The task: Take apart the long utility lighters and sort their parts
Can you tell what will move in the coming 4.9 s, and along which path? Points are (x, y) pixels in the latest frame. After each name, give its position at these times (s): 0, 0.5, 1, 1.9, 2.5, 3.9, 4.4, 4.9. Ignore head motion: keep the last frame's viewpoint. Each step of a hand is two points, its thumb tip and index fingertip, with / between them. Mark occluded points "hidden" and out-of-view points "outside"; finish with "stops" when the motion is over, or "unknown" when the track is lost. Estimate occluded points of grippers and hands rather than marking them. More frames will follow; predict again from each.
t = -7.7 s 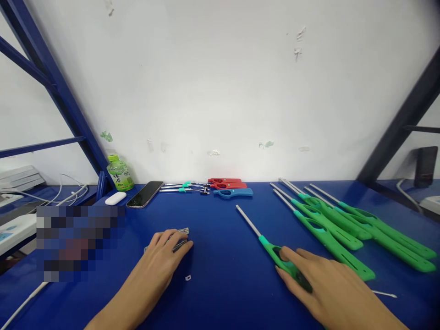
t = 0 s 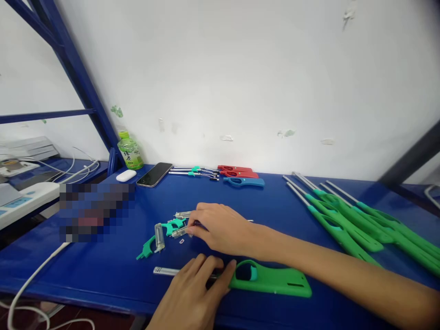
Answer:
green utility lighter (main body shell): (261, 278) (262, 278) (279, 297) (271, 287) (265, 287) (282, 290) (288, 294) (283, 291)
metal nozzle tube with teal collar: hidden hidden hidden hidden hidden (214, 271) (197, 269) (209, 270)
teal lighter trigger: hidden hidden hidden hidden hidden (268, 283) (268, 285) (233, 248)
small dark-handled screwdriver: (249, 221) (297, 222) (353, 258) (342, 272) (330, 274) (333, 272) (346, 307) (355, 317)
left hand: (213, 284)/(236, 263) (217, 286)/(232, 262) (232, 306)/(246, 287) (226, 282)/(235, 263) (226, 274)/(235, 278) (227, 278)/(243, 262) (254, 272)/(260, 279) (240, 253)/(244, 240)
right hand: (187, 228)/(191, 232) (220, 243)/(234, 248) (271, 313)/(288, 306) (260, 305)/(254, 262) (259, 285)/(251, 278) (297, 255)/(283, 239) (305, 286)/(293, 276) (315, 289)/(303, 276)

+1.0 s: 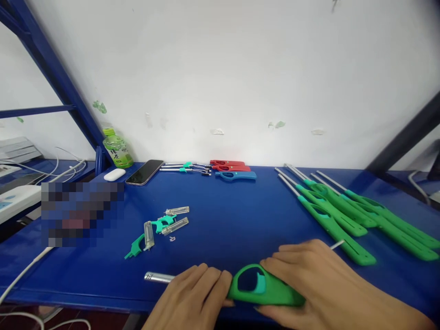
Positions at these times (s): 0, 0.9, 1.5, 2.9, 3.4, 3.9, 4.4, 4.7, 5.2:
green utility lighter (main body shell): (265, 286) (260, 277) (254, 277) (269, 279) (275, 282) (271, 280) (274, 270) (275, 275) (254, 272)
metal nozzle tube with teal collar: hidden hidden hidden (204, 265) (186, 265) (198, 265) stops
teal lighter trigger: hidden hidden hidden (256, 274) (257, 275) (224, 242) stops
clear fuel tank: hidden hidden hidden (289, 272) (288, 272) (289, 268) (329, 251) (282, 268) (228, 246)
small dark-handled screwdriver: (336, 245) (326, 258) (315, 260) (319, 258) (331, 290) (337, 300) (398, 298) (355, 265) (309, 230)
left hand: (218, 299)/(234, 279) (216, 276)/(224, 256) (216, 268)/(225, 271) (216, 271)/(232, 255) (242, 264)/(249, 270) (229, 247)/(233, 233) (241, 262)/(257, 260) (252, 270)/(263, 264) (193, 248)/(204, 256)
right hand: (259, 302)/(275, 294) (249, 295)/(244, 254) (248, 276)/(241, 270) (285, 245)/(273, 230) (293, 274)/(282, 265) (301, 276)/(290, 264) (347, 267)/(332, 250) (298, 274)/(286, 262) (236, 246)/(232, 241)

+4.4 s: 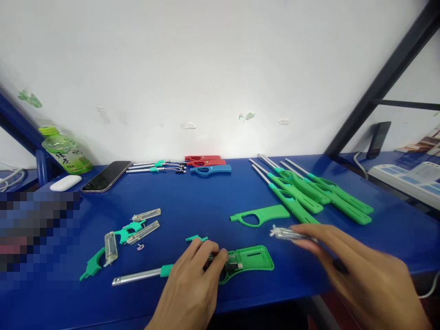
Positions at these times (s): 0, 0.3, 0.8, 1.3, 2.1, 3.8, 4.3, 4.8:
green utility lighter (main body shell): (242, 262) (240, 268) (214, 273) (214, 273) (222, 271) (229, 264) (232, 244) (239, 191)
metal nozzle tube with teal collar: (166, 271) (166, 271) (166, 271) (166, 271) (165, 274) (154, 173) (157, 175) (161, 175)
teal lighter trigger: (197, 238) (197, 238) (197, 238) (199, 242) (172, 236) stops
clear fuel tank: (287, 235) (247, 259) (196, 247) (157, 232) stops
small dark-handled screwdriver: (339, 266) (308, 244) (272, 217) (247, 199) (301, 246) (303, 254) hidden hidden
left hand: (211, 260)/(228, 254) (222, 266)/(232, 258) (155, 258)/(170, 262) (123, 248)/(132, 247) (165, 273)/(177, 270) (165, 176)/(161, 177) (163, 182)/(163, 175) (164, 182)/(164, 176)
right hand: (302, 247)/(291, 233) (261, 262)/(252, 251) (203, 246)/(201, 241) (188, 237)/(194, 228) (236, 277)/(227, 256) (236, 273)/(226, 250) (238, 252)/(229, 232) (240, 196)/(238, 189)

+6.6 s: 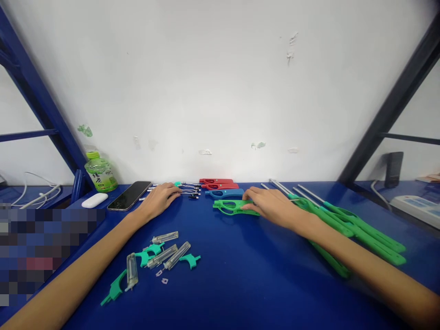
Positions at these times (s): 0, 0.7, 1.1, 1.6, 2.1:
green utility lighter (main body shell): (236, 213) (233, 211) (234, 210) (234, 210) (227, 204)
green lighter cover half: (236, 205) (233, 207) (234, 205) (234, 206) (227, 200)
right hand: (245, 210)/(245, 201) (242, 213)/(241, 204) (242, 212)/(241, 202) (242, 213)/(241, 203) (234, 203)/(234, 194)

